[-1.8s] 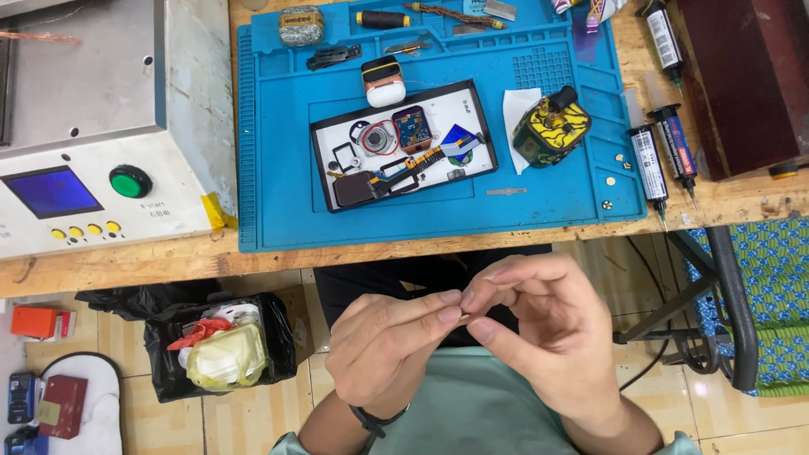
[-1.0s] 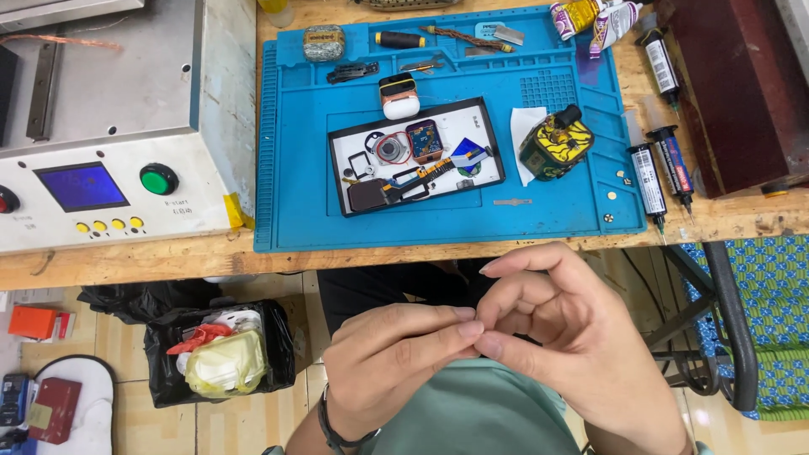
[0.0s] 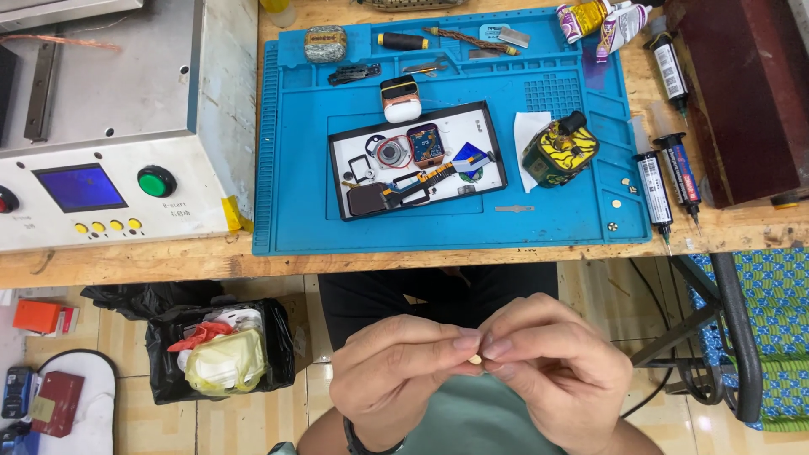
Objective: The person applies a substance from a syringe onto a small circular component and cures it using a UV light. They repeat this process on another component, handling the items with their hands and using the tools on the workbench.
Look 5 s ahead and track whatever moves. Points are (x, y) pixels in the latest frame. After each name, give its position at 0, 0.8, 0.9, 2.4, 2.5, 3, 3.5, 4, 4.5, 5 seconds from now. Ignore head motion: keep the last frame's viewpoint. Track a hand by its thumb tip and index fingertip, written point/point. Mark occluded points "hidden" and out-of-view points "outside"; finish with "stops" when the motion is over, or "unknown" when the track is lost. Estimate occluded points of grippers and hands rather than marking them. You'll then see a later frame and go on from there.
small round gold component: (475, 359) (470, 352) (471, 349) hidden hidden hidden hidden (473, 334) (449, 317) (448, 308)
left hand: (478, 366)/(471, 341) (467, 358)/(465, 335) (471, 356)/(464, 334) (450, 335)/(465, 319) (446, 337)/(464, 323) (445, 345)/(460, 335) (446, 350)/(461, 344) (458, 337)/(466, 331) (454, 325)/(439, 314) (452, 316)/(437, 309)
right hand: (490, 358)/(493, 352) (493, 357)/(492, 346) (490, 354)/(492, 346) (476, 332)/(476, 318) (476, 333)/(473, 320) (472, 344)/(470, 332) (476, 347)/(476, 343) (476, 330)/(481, 331) (490, 308)/(509, 283) (465, 311)/(477, 296)

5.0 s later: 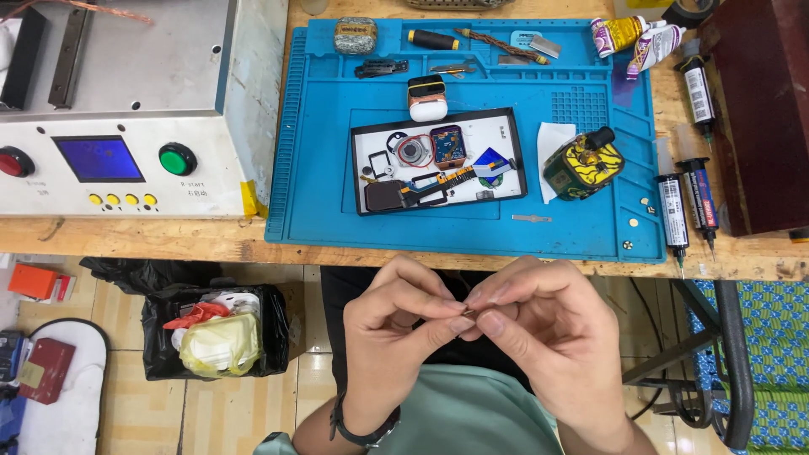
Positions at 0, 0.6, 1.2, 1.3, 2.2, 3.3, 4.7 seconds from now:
small round gold component: (466, 312) (512, 327) (495, 338) (492, 339) (479, 360) (487, 400) (492, 398)
syringe with light blue and white label: (671, 207) (671, 207) (671, 207) (671, 207) (663, 307) (642, 345) (634, 342)
left hand: (469, 320)/(456, 312) (513, 329)/(509, 312) (501, 344)/(493, 326) (498, 348)/(490, 329) (486, 371)/(480, 347) (496, 412)/(488, 382) (502, 406)/(493, 381)
right hand: (485, 317)/(498, 303) (528, 328)/(547, 311) (675, 217)/(721, 209) (660, 220)/(705, 206) (668, 339)/(708, 259) (650, 381)/(758, 319) (654, 366)/(760, 319)

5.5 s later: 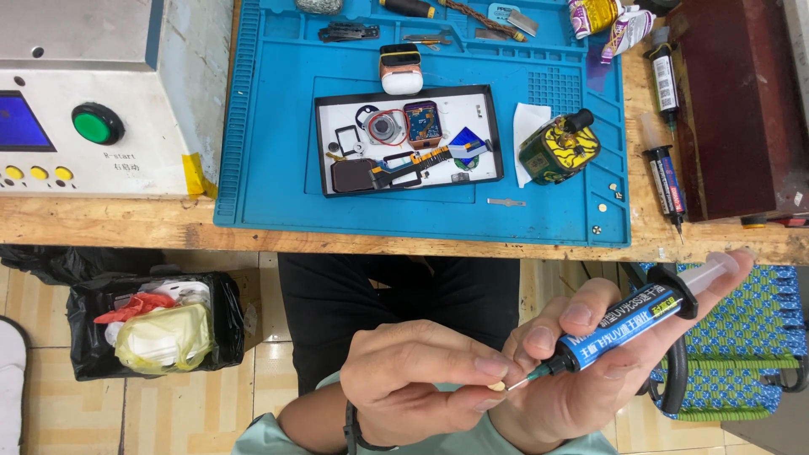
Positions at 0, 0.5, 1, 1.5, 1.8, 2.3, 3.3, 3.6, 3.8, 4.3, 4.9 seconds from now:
left hand: (508, 394)/(493, 367) (508, 400)/(494, 369) (504, 403)/(494, 369) (504, 406)/(494, 372) (508, 403)/(490, 373) (505, 403)/(492, 374) (510, 403)/(500, 370) (515, 402)/(499, 368) (514, 405)/(498, 370) (514, 402)/(499, 368) (521, 405)/(497, 372)
right hand: (646, 344)/(737, 287) (673, 335)/(734, 287) (671, 328)/(731, 279) (670, 324)/(729, 281) (654, 336)/(726, 283) (663, 319)/(727, 276) (645, 346)/(723, 273) (644, 342)/(720, 271) (643, 339)/(723, 273) (641, 341)/(721, 276) (639, 347)/(721, 274)

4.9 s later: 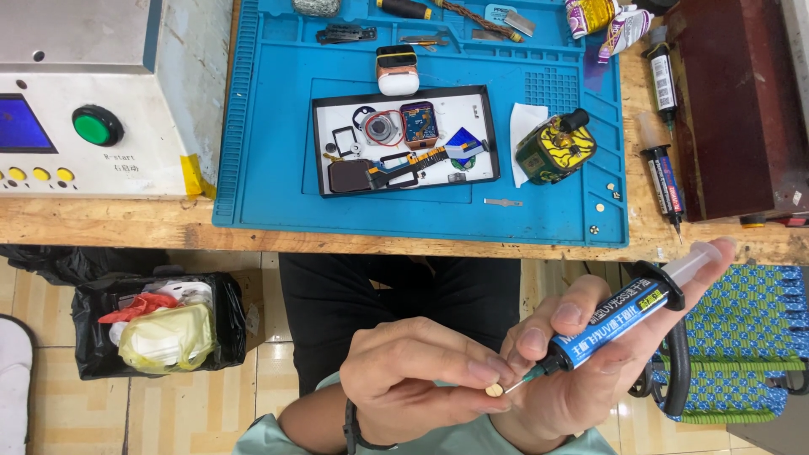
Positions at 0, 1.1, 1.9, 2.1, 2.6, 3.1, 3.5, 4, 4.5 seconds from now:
left hand: (516, 406)/(491, 373) (520, 408)/(492, 378) (519, 409)/(489, 378) (519, 406)/(490, 375) (520, 408)/(485, 376) (522, 407)/(488, 376) (519, 403)/(487, 374) (509, 395)/(493, 367) (507, 392)/(491, 364)

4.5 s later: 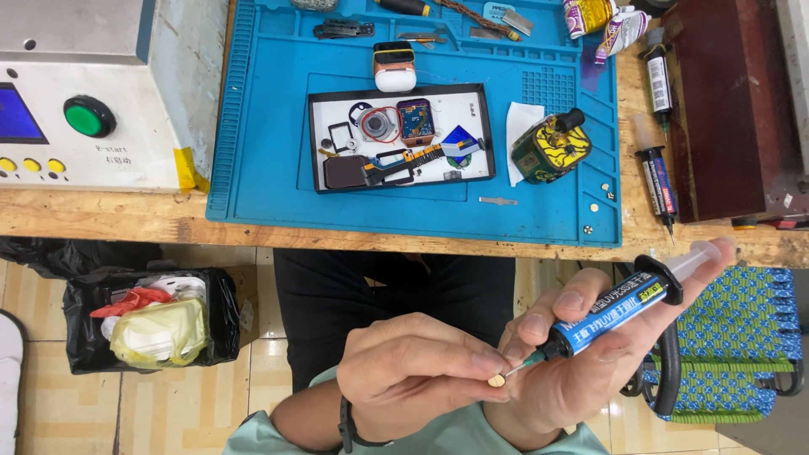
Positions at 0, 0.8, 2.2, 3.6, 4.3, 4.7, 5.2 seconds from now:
small round gold component: (496, 380) (498, 377) (498, 376) (500, 374) (502, 374) (488, 366) (444, 261)
syringe with light blue and white label: (617, 311) (617, 308) (618, 309) (617, 305) (617, 305) (660, 282) (679, 209)
left hand: (506, 391)/(491, 362) (509, 391)/(491, 360) (505, 389)/(494, 360) (508, 387)/(495, 356) (507, 385)/(496, 356) (501, 378)/(487, 352) (448, 269)/(441, 253)
right hand: (629, 334)/(714, 275) (632, 330)/(714, 271) (635, 333)/(714, 271) (637, 327)/(713, 268) (636, 330)/(716, 267) (682, 301)/(761, 252) (650, 235)/(703, 168)

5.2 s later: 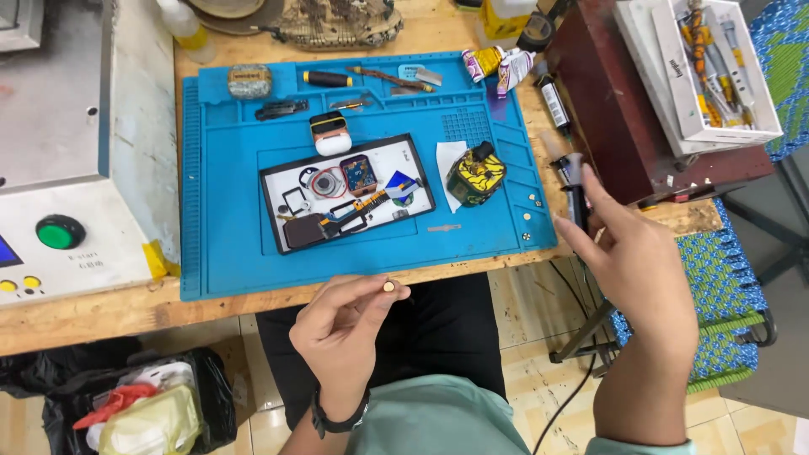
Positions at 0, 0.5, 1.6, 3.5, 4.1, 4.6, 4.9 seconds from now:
small round gold component: (388, 287) (373, 265) (397, 267) (399, 290) (397, 257) (388, 269) (380, 268)
syringe with light blue and white label: (576, 202) hidden (559, 178) stops
yellow and black UV lamp: (475, 176) (475, 176) (449, 237) (416, 206) (430, 217) (416, 227) (421, 232)
left hand: (394, 293)/(384, 281) (375, 273)/(372, 259) (397, 278)/(390, 262) (404, 311)/(391, 272) (397, 266)/(387, 245) (384, 269)/(378, 257) (372, 265)/(369, 253)
right hand: (562, 228)/(587, 166) (504, 192)/(546, 131) (472, 261)/(462, 198) (447, 224)/(459, 231) (468, 257)/(477, 211) (460, 252)/(469, 195) (469, 244)/(467, 192)

